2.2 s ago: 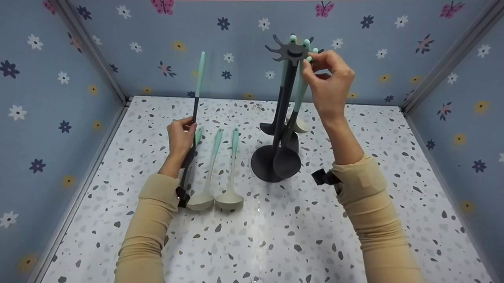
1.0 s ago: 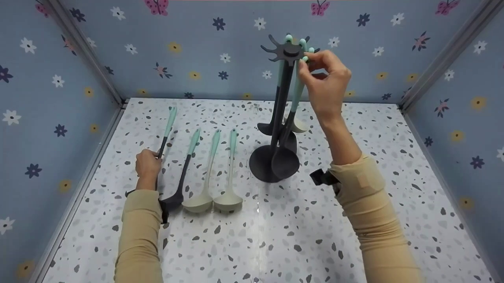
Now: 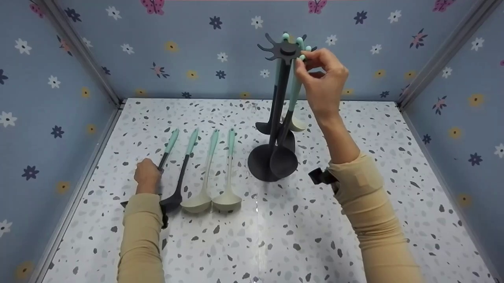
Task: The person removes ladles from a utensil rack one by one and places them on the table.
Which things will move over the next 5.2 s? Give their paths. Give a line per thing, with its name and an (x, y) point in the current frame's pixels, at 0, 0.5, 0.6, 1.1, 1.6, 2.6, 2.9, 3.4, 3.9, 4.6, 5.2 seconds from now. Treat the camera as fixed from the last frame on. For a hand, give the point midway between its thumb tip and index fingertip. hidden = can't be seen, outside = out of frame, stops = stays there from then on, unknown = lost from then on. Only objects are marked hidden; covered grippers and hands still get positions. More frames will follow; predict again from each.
black ladle with mint handle: (287, 119) (287, 119) (287, 119) (287, 119) (287, 119) (287, 119) (287, 119) (287, 120) (287, 120) (289, 119) (297, 124)
left hand: (151, 168) (151, 169) (151, 169) (161, 159) (178, 125) (249, 60) (271, 50) stops
right hand: (293, 56) (293, 55) (293, 55) (295, 55) (294, 82) (285, 124) (282, 131) (276, 132) (276, 133) (278, 133) (285, 138)

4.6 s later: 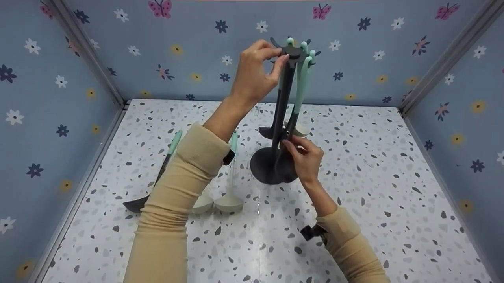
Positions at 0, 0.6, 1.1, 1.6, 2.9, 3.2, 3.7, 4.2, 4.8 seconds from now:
black ladle with mint handle: (293, 122) (301, 127) (313, 137) (315, 147) (309, 167) (308, 169) (307, 170) (308, 170) (308, 174)
right hand: (281, 136) (288, 141) (299, 153) (303, 160) (304, 176) (305, 179) (305, 179) (304, 178) (299, 158)

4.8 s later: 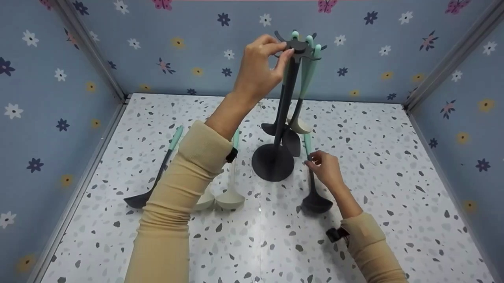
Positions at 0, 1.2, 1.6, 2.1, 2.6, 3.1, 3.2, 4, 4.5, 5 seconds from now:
black ladle with mint handle: (298, 108) (298, 108) (298, 108) (300, 108) (302, 109) (309, 110) (311, 110) (340, 121) (343, 139) (341, 153)
right hand: (302, 155) (288, 115) (287, 114) (288, 116) (293, 117) (299, 118) (301, 117) (330, 127) (335, 143) (335, 156)

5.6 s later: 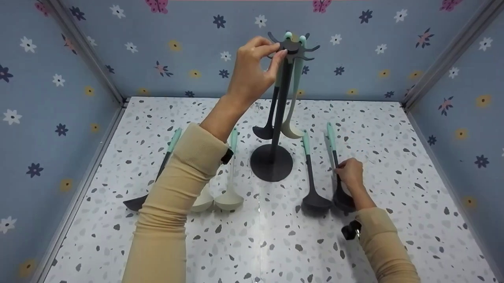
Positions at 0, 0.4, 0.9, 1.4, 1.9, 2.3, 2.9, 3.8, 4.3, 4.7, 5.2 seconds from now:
cream ladle with mint handle: (295, 97) (295, 97) (295, 97) (295, 97) (295, 97) (295, 97) (295, 97) (293, 96) (294, 97) (301, 89) (322, 90)
right hand: (331, 166) (331, 169) (330, 172) (330, 170) (318, 145) (307, 127) (294, 110) (283, 102) (285, 100) (291, 96) (312, 97)

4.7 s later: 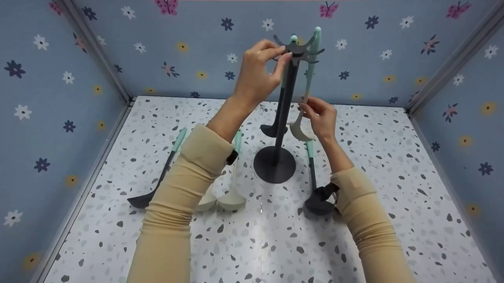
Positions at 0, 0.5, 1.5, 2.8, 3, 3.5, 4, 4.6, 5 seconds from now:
cream ladle with mint handle: (307, 91) (328, 93) (366, 132) (367, 172) (365, 173) stops
right hand: (297, 99) (317, 100) (356, 134) (361, 172) (359, 174) (357, 176) (358, 170) (348, 140) (341, 108)

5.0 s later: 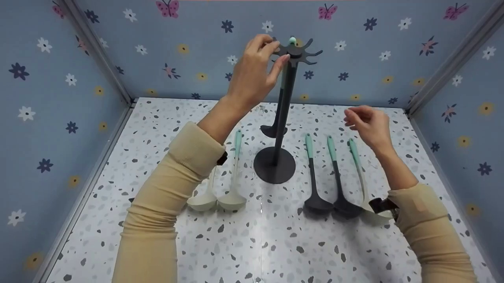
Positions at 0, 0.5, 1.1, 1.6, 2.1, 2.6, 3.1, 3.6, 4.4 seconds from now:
left hand: (279, 47) (270, 56) (274, 60) (274, 60) (267, 51) (270, 45) (267, 44) (271, 53) (272, 57)
right hand: (340, 109) (331, 64) (309, 51) (305, 50) (300, 59) (291, 65) (292, 71) (302, 91) (289, 111)

